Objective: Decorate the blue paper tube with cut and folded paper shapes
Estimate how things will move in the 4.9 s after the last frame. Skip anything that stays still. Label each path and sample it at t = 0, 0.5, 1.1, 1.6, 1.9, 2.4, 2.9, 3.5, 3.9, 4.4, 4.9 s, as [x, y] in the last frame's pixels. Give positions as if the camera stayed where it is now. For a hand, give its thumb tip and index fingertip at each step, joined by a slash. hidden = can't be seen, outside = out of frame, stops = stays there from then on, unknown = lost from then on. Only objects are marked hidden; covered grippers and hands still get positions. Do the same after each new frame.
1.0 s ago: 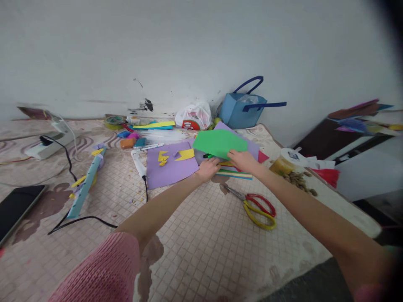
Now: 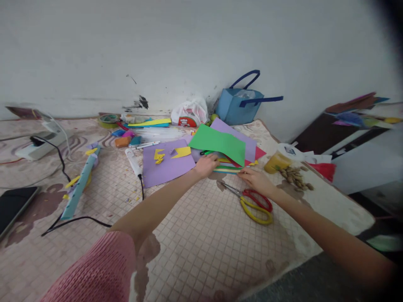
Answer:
orange paper sheet: hidden hidden hidden hidden hidden [229, 165] [227, 165] [229, 167] [227, 166] [244, 162] [209, 214]
stack of multicolored paper sheets: [234, 162] [235, 162] [234, 159] [232, 158] [232, 158] [232, 158] [232, 156] [233, 155] [231, 152] [229, 150] [225, 161]
left hand: [217, 166]/[218, 167] [219, 169]/[220, 167] [225, 173]/[223, 165] [224, 175]/[224, 167] [225, 175]/[224, 165] [225, 176]/[224, 163] [221, 172]/[224, 162] [224, 173]/[220, 163] [216, 166]/[218, 160] [220, 170]/[224, 162] [172, 219]/[180, 217]
right hand: [242, 178]/[237, 178] [242, 176]/[238, 174] [238, 171]/[238, 172] [237, 171]/[237, 173] [236, 168]/[237, 172] [236, 164]/[237, 169] [234, 164]/[238, 168] [231, 164]/[234, 165] [228, 160]/[230, 166] [257, 147]/[265, 151] [219, 268]/[214, 276]

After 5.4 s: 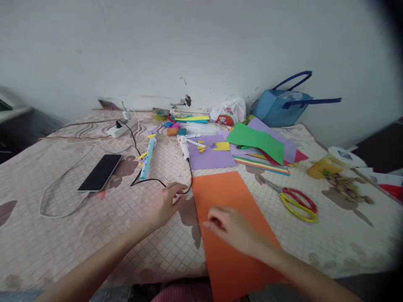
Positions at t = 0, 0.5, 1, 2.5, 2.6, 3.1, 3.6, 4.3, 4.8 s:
orange paper sheet: [233, 226] [232, 223] [222, 199] [222, 199] [222, 199] [215, 196] [216, 189] [214, 185] [214, 183]
black glue gun cord: [166, 187] [165, 185] [161, 185] [158, 183] stops
left hand: [183, 196]/[188, 190] [185, 193]/[187, 193] [179, 191]/[180, 193] [167, 169]/[167, 161] [191, 190]/[196, 179] [202, 221]/[212, 199] [199, 233]/[210, 223] [190, 202]/[183, 209] [188, 200]/[189, 189]
right hand: [205, 224]/[213, 228] [211, 181]/[209, 177] [194, 153]/[196, 149] [235, 164]/[232, 163] [237, 172]/[234, 168] [230, 178]/[224, 170] [242, 211]/[233, 196] [241, 210]/[240, 207] [239, 203]/[243, 209]

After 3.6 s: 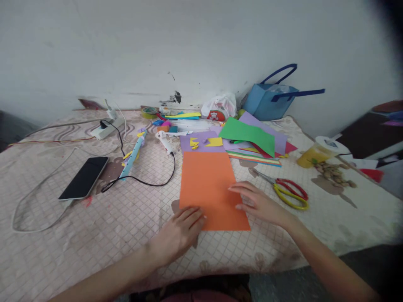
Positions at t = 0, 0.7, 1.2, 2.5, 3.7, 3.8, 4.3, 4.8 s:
left hand: [196, 233]/[206, 222] [184, 202]/[178, 209] [182, 200]/[183, 189] [205, 218]/[212, 204] [223, 242]/[219, 208] stops
right hand: [237, 207]/[228, 192] [237, 205]/[236, 202] [234, 199]/[239, 204] [233, 198]/[237, 189] [239, 199]/[239, 191] [241, 201]/[242, 192] [222, 235]/[217, 208] [223, 234]/[217, 208]

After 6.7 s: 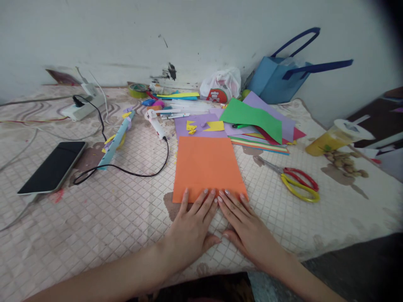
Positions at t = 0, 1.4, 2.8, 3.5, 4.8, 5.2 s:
left hand: [222, 238]/[221, 202] [207, 238]/[203, 201] [183, 222]/[190, 190] [201, 237]/[210, 202] [172, 234]/[181, 203] [170, 199]/[178, 183]
right hand: [223, 230]/[218, 201] [242, 225]/[235, 200] [242, 218]/[232, 195] [232, 224]/[219, 203] [254, 216]/[241, 201] [286, 177]/[290, 175]

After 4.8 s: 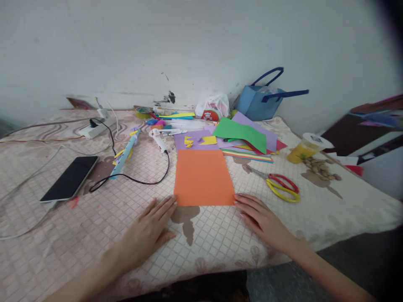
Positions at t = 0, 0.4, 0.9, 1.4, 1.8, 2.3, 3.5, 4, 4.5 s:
scissors with red and yellow handles: [275, 183] [275, 182] [273, 183] [270, 184] [274, 199] [273, 206] [275, 212] stops
left hand: [174, 232]/[181, 204] [172, 201]/[178, 188] [179, 192]/[184, 183] [200, 191]/[202, 183] [213, 190]/[211, 187] [208, 188]/[207, 190] [225, 200]/[240, 198] stops
right hand: [244, 215]/[233, 203] [270, 181]/[274, 179] unknown

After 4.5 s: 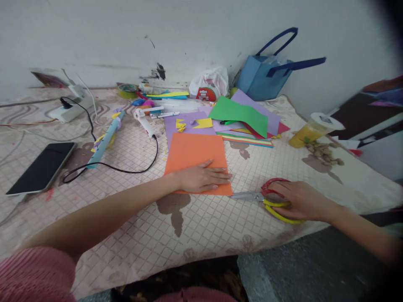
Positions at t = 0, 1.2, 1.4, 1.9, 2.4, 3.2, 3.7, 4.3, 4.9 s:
scissors with red and yellow handles: [271, 198] [271, 198] [271, 198] [270, 198] [267, 197] [266, 197] [262, 197] [260, 197] [258, 197]
right hand: [273, 206]/[268, 196] [273, 204]/[268, 195] [273, 205]/[269, 196] [272, 205]/[269, 197] [268, 204]/[264, 194] [267, 204]/[263, 195] [265, 203]/[261, 195] [262, 205]/[257, 194] [259, 205]/[255, 195]

